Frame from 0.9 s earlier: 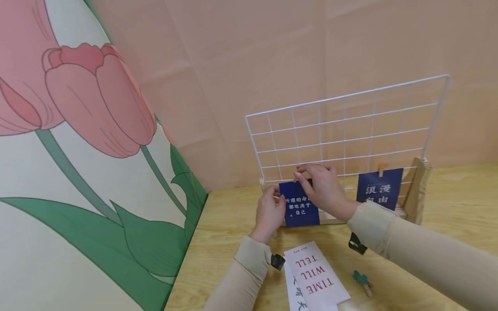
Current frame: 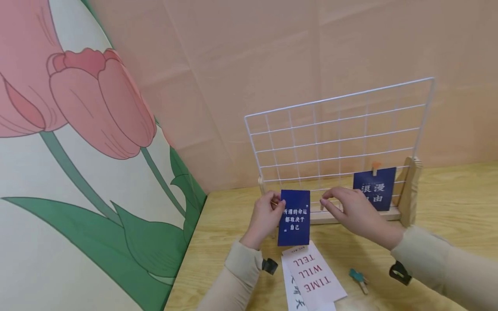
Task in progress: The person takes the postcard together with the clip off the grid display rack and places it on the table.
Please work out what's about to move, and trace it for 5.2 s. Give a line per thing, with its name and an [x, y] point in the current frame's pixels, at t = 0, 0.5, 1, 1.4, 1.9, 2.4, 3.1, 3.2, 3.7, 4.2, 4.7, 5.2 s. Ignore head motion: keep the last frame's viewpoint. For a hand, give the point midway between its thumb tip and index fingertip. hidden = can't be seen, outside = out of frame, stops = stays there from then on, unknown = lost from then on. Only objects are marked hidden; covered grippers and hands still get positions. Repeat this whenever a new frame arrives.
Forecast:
navy postcard with three lines of text: [294, 218] [296, 238] [295, 255] [296, 260] [296, 270] [298, 277] [314, 283] stops
wooden clip with purple top: [322, 206] [330, 224] [340, 253] hidden hidden hidden [356, 279] stops
left hand: [294, 202] [297, 217] [298, 231] [300, 235] [301, 242] [302, 247] [309, 214] [313, 207] [326, 197] [348, 198] [365, 198] [377, 198]
right hand: [332, 202] [339, 220] [345, 252] [351, 266] [355, 273] [358, 277] [349, 247] [346, 233] [362, 198] [370, 187] [381, 175] [385, 169]

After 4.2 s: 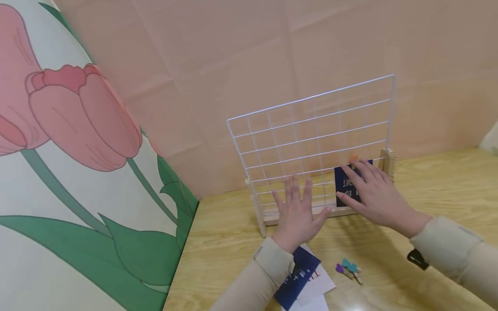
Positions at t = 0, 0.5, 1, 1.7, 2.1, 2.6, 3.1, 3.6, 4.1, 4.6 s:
navy postcard with four large characters: [352, 184] [352, 184] [352, 184] [355, 185] [355, 183] [354, 183] [359, 188] [350, 196] [337, 202] [322, 213]
wooden clip with orange top: [354, 160] hidden hidden hidden [352, 163] [353, 162] [354, 156] [357, 161] [352, 172] [348, 201]
left hand: [330, 192] [346, 192] [357, 190] [359, 192] [355, 188] [355, 189] [357, 192] [348, 196] [333, 202] [318, 209]
right hand: [349, 180] [359, 168] [362, 162] [362, 160] [360, 157] [364, 159] [364, 156] [367, 160] [363, 173] [357, 198]

